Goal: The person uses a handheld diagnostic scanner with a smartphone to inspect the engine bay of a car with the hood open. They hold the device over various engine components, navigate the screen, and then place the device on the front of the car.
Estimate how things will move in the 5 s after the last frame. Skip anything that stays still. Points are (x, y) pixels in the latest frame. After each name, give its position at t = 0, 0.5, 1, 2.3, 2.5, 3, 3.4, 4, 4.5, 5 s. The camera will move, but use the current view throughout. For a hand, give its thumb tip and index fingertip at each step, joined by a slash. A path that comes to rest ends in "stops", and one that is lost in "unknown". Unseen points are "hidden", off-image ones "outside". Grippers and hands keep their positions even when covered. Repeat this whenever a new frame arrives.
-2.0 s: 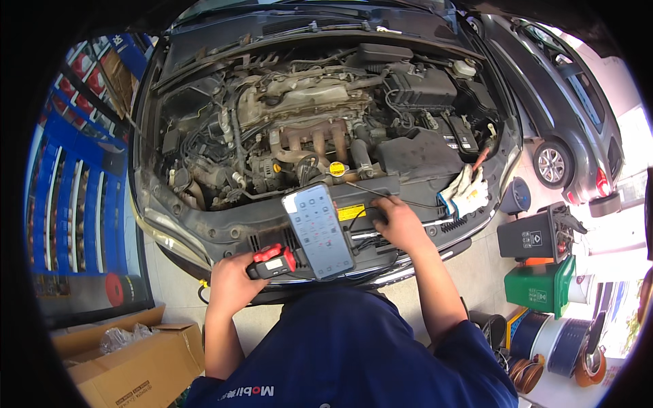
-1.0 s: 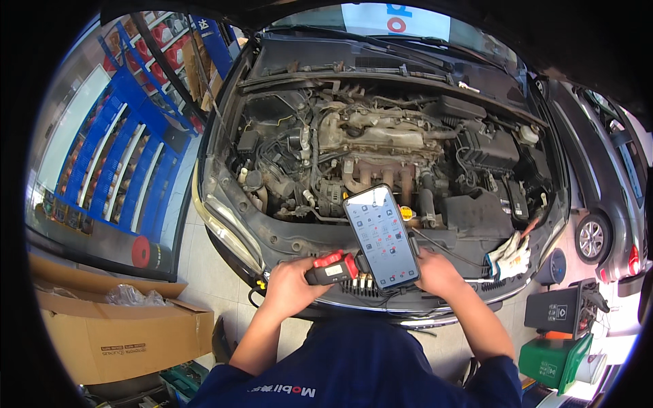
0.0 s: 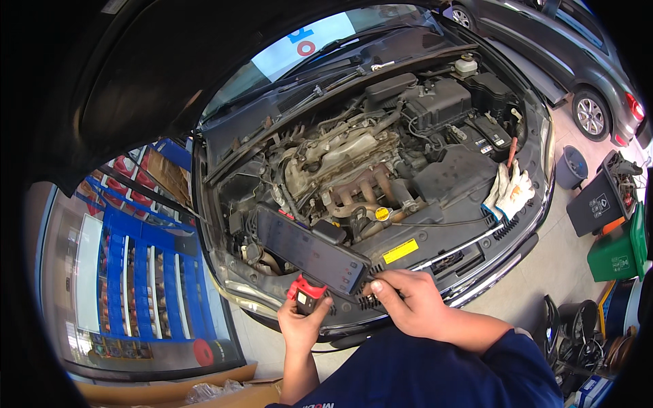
red and black inspection scanner with mounted smartphone: (310, 258) (311, 257) (333, 250) (343, 240) stops
right hand: (372, 285)/(371, 288) (372, 289)/(372, 293) (392, 282)/(396, 285) (457, 261)/(461, 263) stops

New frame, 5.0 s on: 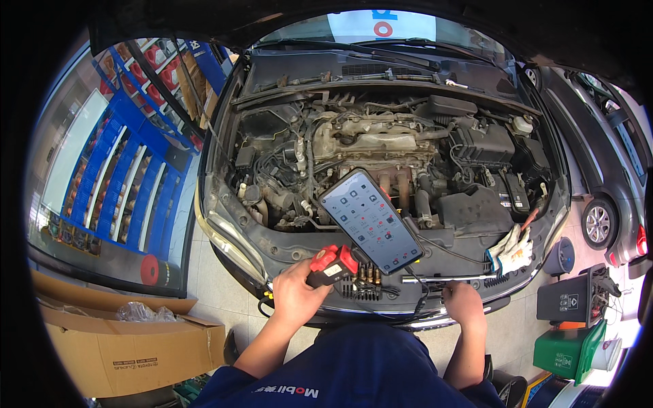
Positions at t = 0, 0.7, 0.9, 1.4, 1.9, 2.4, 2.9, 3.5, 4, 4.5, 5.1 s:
red and black inspection scanner with mounted smartphone: (366, 226) (367, 227) (367, 227) (364, 222) (359, 221) (212, 168) (140, 138) (212, 132) (209, 117) (233, 118) (254, 120)
black flexible camera probe cable: (454, 254) (454, 254) (454, 254) (454, 254) (454, 254) (499, 303) (516, 199) (459, 158) (449, 128) (428, 140) (386, 162)
left hand: (330, 280)/(321, 262) (331, 280)/(322, 262) (330, 281)/(321, 263) (331, 277)/(323, 259) (331, 279)/(322, 262) (246, 238)/(231, 228) (208, 206)/(208, 195) (219, 202)/(224, 171) (203, 180)/(226, 153) (220, 167)/(243, 150) (244, 153)/(262, 143)
right hand: (447, 289)/(448, 292) (447, 289)/(448, 291) (448, 292)/(449, 292) (434, 340)/(435, 334) (410, 319)/(414, 322) (484, 310)/(484, 315) (518, 227)/(509, 229) (459, 164)/(460, 158) (438, 128)/(438, 121) (373, 92)/(375, 92) (347, 103)/(347, 104)

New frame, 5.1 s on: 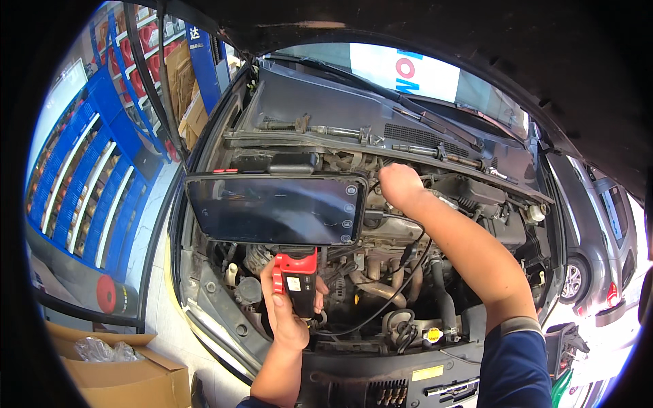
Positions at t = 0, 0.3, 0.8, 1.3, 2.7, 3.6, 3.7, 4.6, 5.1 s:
red and black inspection scanner with mounted smartphone: (279, 218) (286, 217) (310, 219) (315, 225) stops
black flexible camera probe cable: (418, 263) (417, 262) (404, 278) (403, 280) (395, 290) stops
left hand: (271, 296)/(286, 255) (276, 286)/(293, 250) (293, 290)/(302, 257) (297, 295)/(305, 263) stops
right hand: (389, 184)/(388, 183) (386, 181)/(385, 181) (382, 188)/(383, 188) (376, 187)/(375, 189) (368, 199)/(375, 202) (367, 204)/(374, 206) (367, 203)/(374, 206) (370, 205)/(376, 207) (372, 206)/(378, 208)

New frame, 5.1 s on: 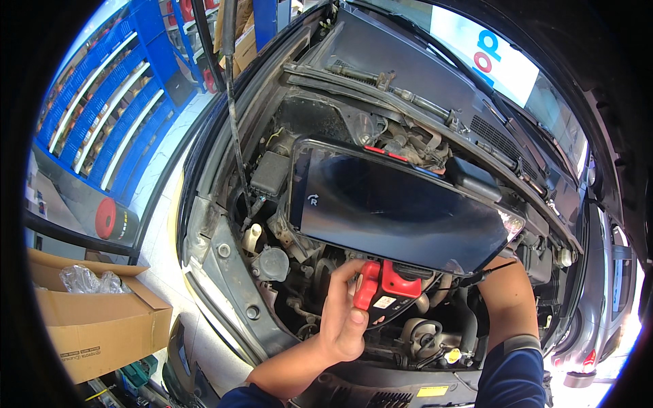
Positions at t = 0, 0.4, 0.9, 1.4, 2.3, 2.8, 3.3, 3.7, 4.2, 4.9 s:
right hand: (427, 196)/(432, 199) (426, 196)/(431, 199) (427, 197)/(432, 199) (426, 197)/(431, 200) (427, 199)/(431, 201) (426, 200)/(431, 201) (426, 201)/(431, 202) (425, 199)/(430, 200) (425, 191)/(430, 191) (425, 186)/(430, 186)

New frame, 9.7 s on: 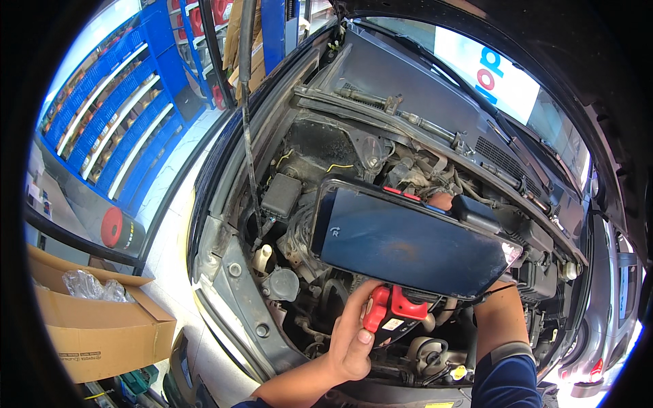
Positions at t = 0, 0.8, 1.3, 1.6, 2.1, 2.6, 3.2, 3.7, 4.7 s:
red and black inspection scanner with mounted smartphone: (412, 247) (406, 252) (412, 249) (412, 246) (414, 246) (413, 251) (372, 252) (377, 221) (433, 250)
black flexible camera probe cable: (437, 305) (433, 309) (436, 306) (436, 304) (437, 304) (437, 306) (512, 311) (528, 326) (459, 309)
left hand: (364, 333)/(368, 282) (367, 340)/(370, 289) (368, 332)/(374, 283) (367, 329)/(374, 282) (369, 332)/(375, 281) (370, 340)/(374, 284) (343, 336)/(355, 276) (346, 318)/(374, 272) (408, 325)/(403, 271)
right hand: (428, 202)/(434, 200) (425, 205)/(432, 199) (427, 205)/(433, 202) (427, 206)/(433, 202) (430, 207)/(435, 202) (432, 205)/(435, 200) (513, 217)/(517, 215) (543, 245)/(543, 244) (473, 220)/(471, 219)

